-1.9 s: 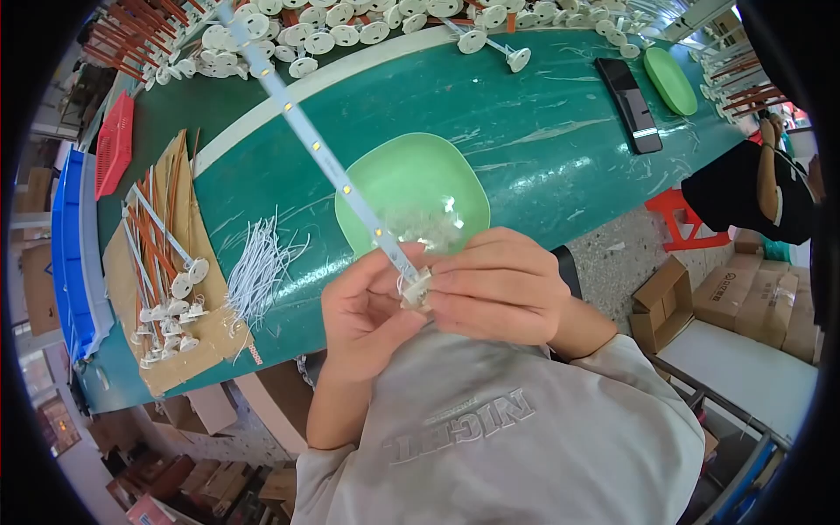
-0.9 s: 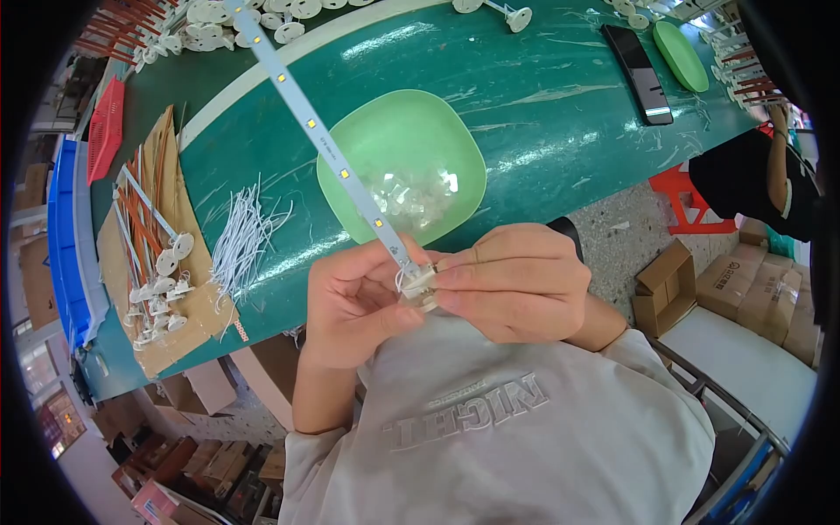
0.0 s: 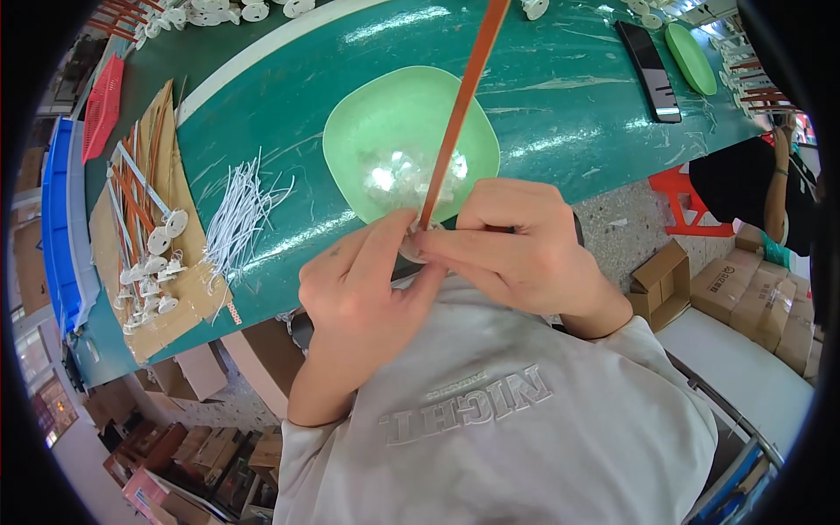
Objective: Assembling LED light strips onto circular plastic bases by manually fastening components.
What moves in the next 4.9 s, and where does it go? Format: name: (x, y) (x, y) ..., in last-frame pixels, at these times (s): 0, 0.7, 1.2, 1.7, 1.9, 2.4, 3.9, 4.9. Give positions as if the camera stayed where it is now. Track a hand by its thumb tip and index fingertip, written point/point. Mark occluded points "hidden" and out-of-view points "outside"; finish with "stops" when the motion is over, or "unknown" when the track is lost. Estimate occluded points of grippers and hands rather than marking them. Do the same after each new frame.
LED strip with round white base: (454, 131) (310, 141) (314, 145) (237, 153) (235, 148) (225, 157) (222, 178) outside
left hand: (433, 251)/(415, 212) (393, 241)/(351, 210) (396, 267)/(360, 229) (339, 279)/(310, 213) (292, 304)/(300, 204) (240, 312)/(294, 207) (295, 272)/(317, 202) (156, 253)/(125, 260)
right hand: (445, 258)/(426, 243) (566, 118)/(566, 118) (453, 124)/(434, 109) (414, 187)/(402, 173) (384, 251)/(386, 233) (382, 264)/(385, 238) (351, 262)/(345, 249) outside

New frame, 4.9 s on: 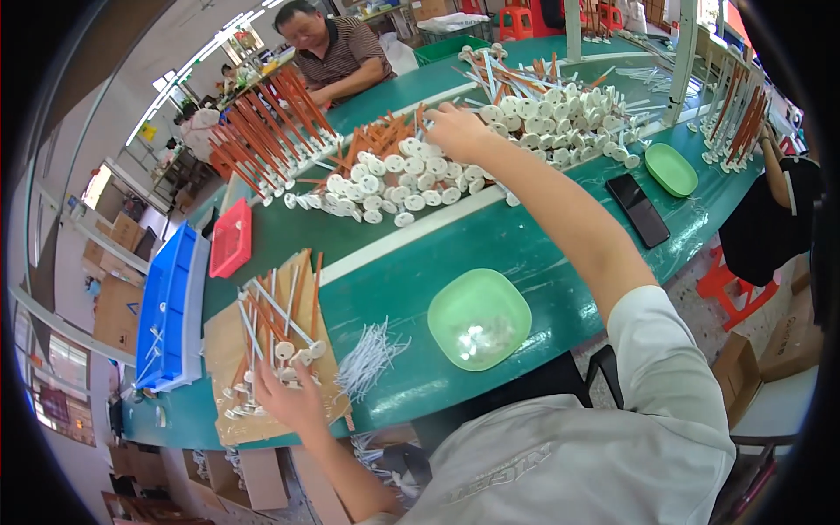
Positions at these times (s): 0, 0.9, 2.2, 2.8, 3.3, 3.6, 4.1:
LED strip with round white base: (257, 349) (421, 299) (435, 307) (404, 307) (429, 326) (413, 334) (433, 334)
left hand: (296, 364)/(269, 360) (469, 371)/(459, 341) (453, 378)/(460, 358) (460, 396)/(451, 369) (456, 424)/(451, 393) (458, 426)/(451, 396) (445, 422)/(446, 394)
right hand: (447, 144)/(434, 133) (480, 364)/(483, 350) (484, 369)/(483, 361) (471, 384)/(473, 372) (474, 411)/(470, 402) (474, 406)/(471, 397) (467, 402)/(464, 391)

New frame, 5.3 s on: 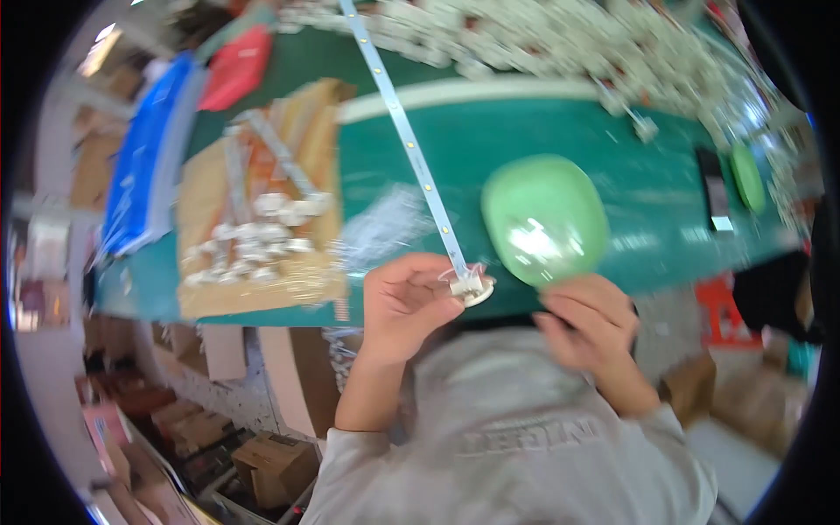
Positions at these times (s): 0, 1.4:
LED strip with round white base: (417, 160) (130, 186)
left hand: (446, 301)/(438, 257) (213, 121)/(191, 113)
right hand: (554, 304)/(560, 297) (507, 115)/(505, 104)

